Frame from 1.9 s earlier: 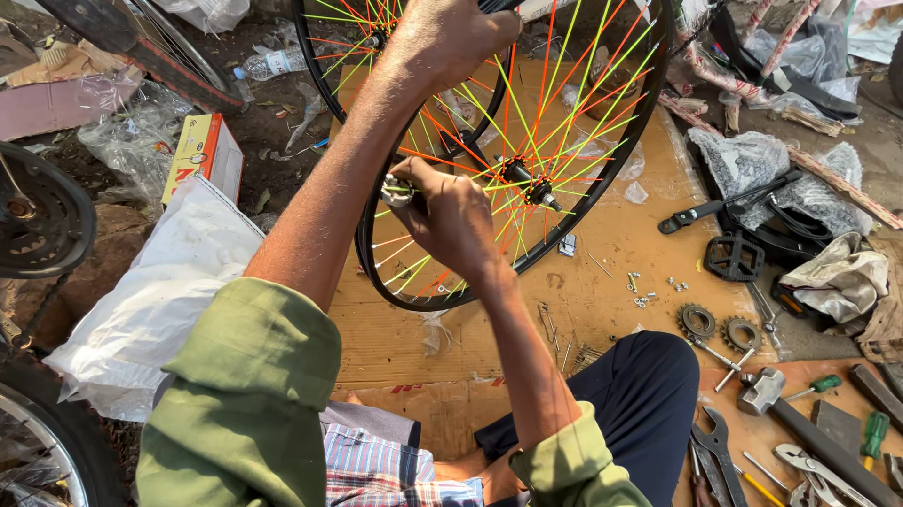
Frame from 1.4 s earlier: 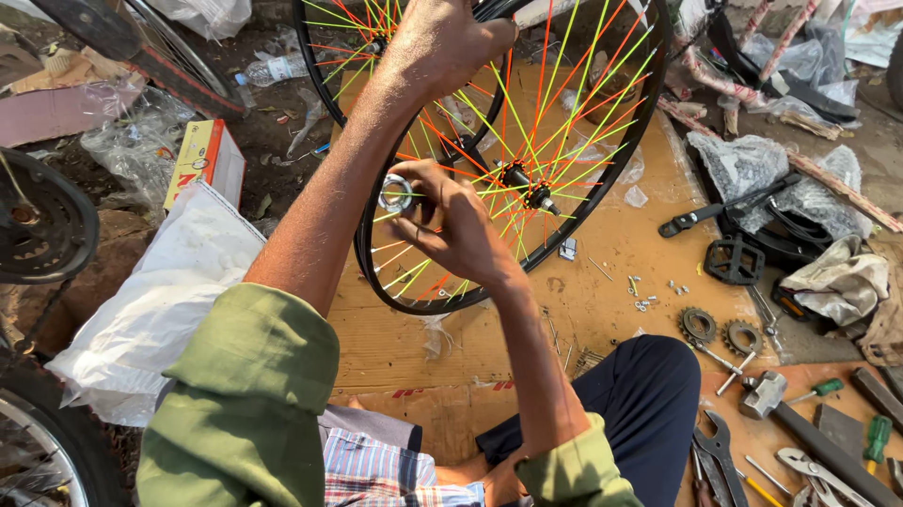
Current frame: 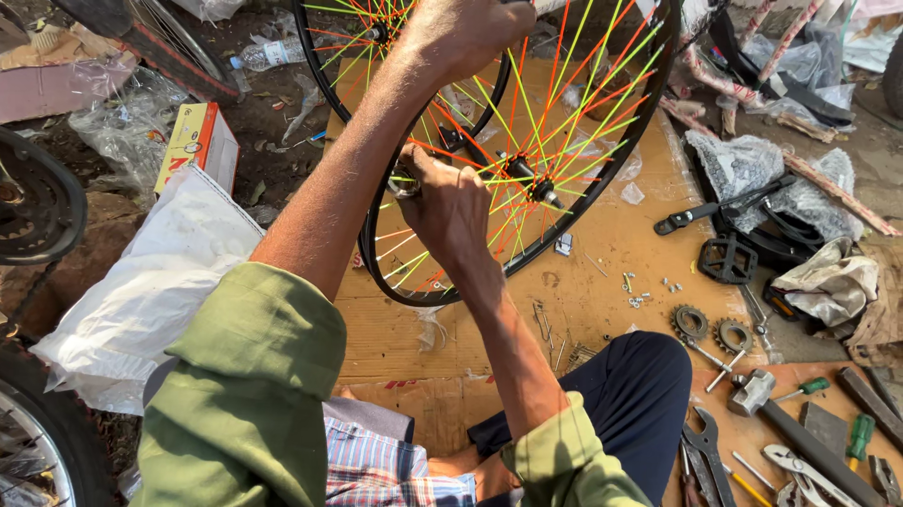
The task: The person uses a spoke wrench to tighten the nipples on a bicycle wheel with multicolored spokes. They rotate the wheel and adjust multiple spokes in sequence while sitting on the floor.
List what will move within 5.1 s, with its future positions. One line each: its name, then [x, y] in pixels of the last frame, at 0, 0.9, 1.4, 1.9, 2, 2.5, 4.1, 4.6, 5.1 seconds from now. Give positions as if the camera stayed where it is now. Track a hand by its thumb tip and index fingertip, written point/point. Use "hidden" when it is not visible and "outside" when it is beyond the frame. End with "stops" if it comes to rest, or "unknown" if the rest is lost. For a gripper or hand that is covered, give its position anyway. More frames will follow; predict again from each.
small round metal spoke wrench: [404, 183] [398, 178] [408, 178] [405, 181] [420, 175] [429, 128] [458, 178] [412, 204] [433, 134]
left hand: [518, 14]/[501, 7] [500, 20]/[494, 8] [491, 19]/[497, 11] [521, 17]/[511, 16] [512, 16]/[515, 10] [526, 14]/outside unknown
right hand: [395, 187]/[403, 158] [391, 197]/[406, 176] [406, 185]/[410, 167] [395, 193]/[411, 187] [409, 193]/[428, 181] [438, 139]/[429, 136] [433, 193]/[458, 167] [420, 218]/[413, 179] [407, 149]/[417, 109]

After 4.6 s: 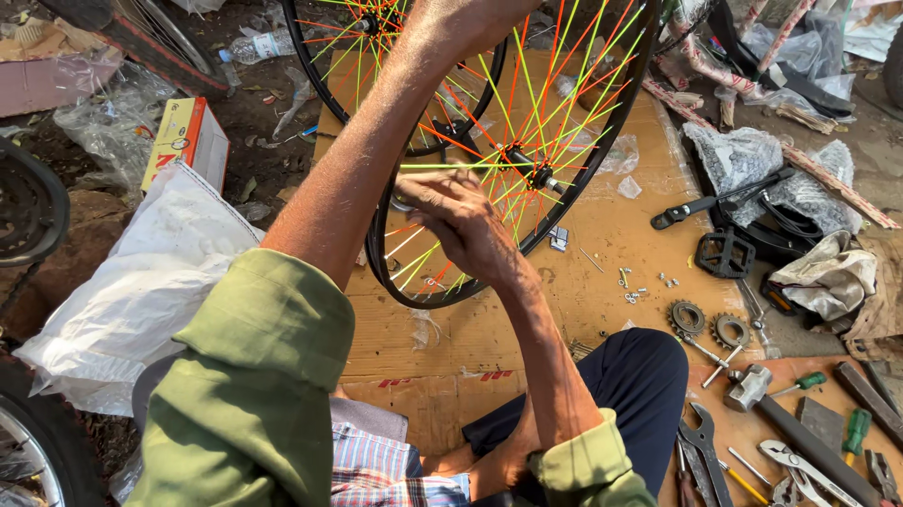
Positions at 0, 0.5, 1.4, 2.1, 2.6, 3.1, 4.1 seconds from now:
black bicycle wheel with orange and yellow spokes: hidden [504, 160] [483, 157] [480, 156] [479, 156] [472, 156] [481, 156]
small round metal spoke wrench: [404, 201] [424, 129] [385, 126] [384, 127] [385, 125] [374, 129] [374, 124]
right hand: [412, 215]/[404, 175] [397, 144]/[407, 103] [369, 133]/[381, 101] [367, 141]/[383, 109] [366, 132]/[378, 98] [358, 136]/[382, 107] [379, 128]/[394, 129]

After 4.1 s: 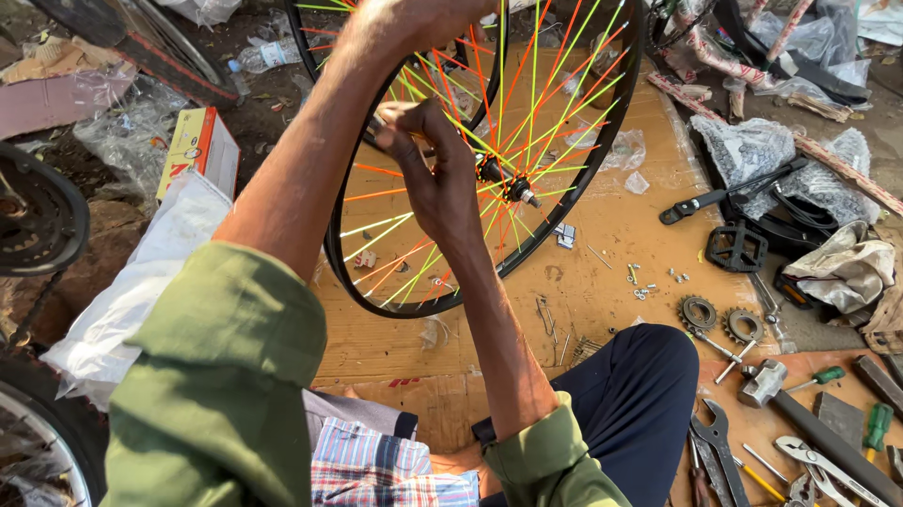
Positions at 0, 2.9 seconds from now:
small round metal spoke wrench: [377, 128] [391, 178]
right hand: [381, 132]/[396, 132] [363, 174]/[379, 154]

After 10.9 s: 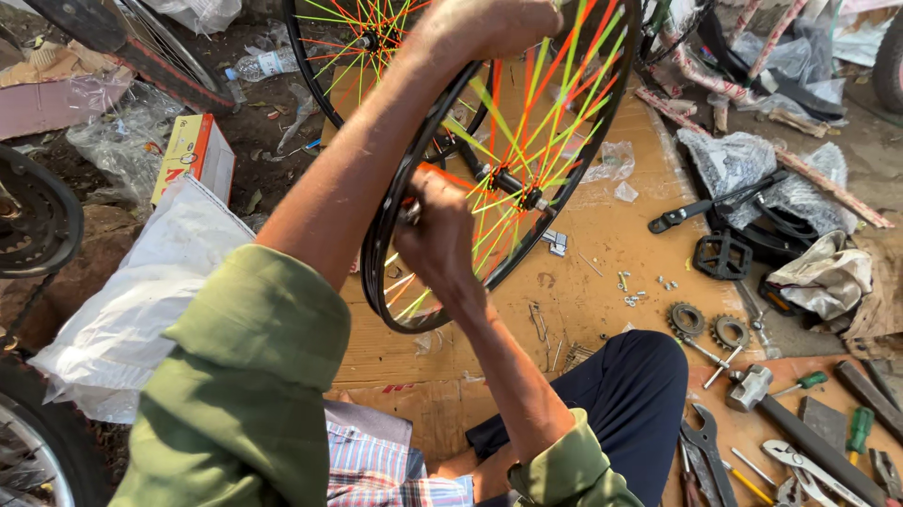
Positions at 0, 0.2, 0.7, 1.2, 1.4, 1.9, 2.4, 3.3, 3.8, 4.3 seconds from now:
small round metal spoke wrench: [409, 208] [444, 157] [451, 143] [445, 148] [445, 135] [448, 136] [422, 168] [420, 167] [409, 168] [416, 164]
left hand: [547, 24]/[533, 22] [526, 41]/[518, 38] [515, 18]/outside [528, 26]/[514, 33] [535, 25]/[520, 26] [536, 22]/[523, 20] [524, 21]/[511, 17] stops
right hand: [399, 201]/[393, 172] [426, 172]/[427, 120] [440, 161]/[457, 147] [421, 152]/[416, 106] [434, 157]/[434, 113] [436, 164]/[455, 140] [425, 160]/[428, 172] [426, 171]/[424, 157] [389, 176]/[415, 144] [409, 185]/[431, 179]

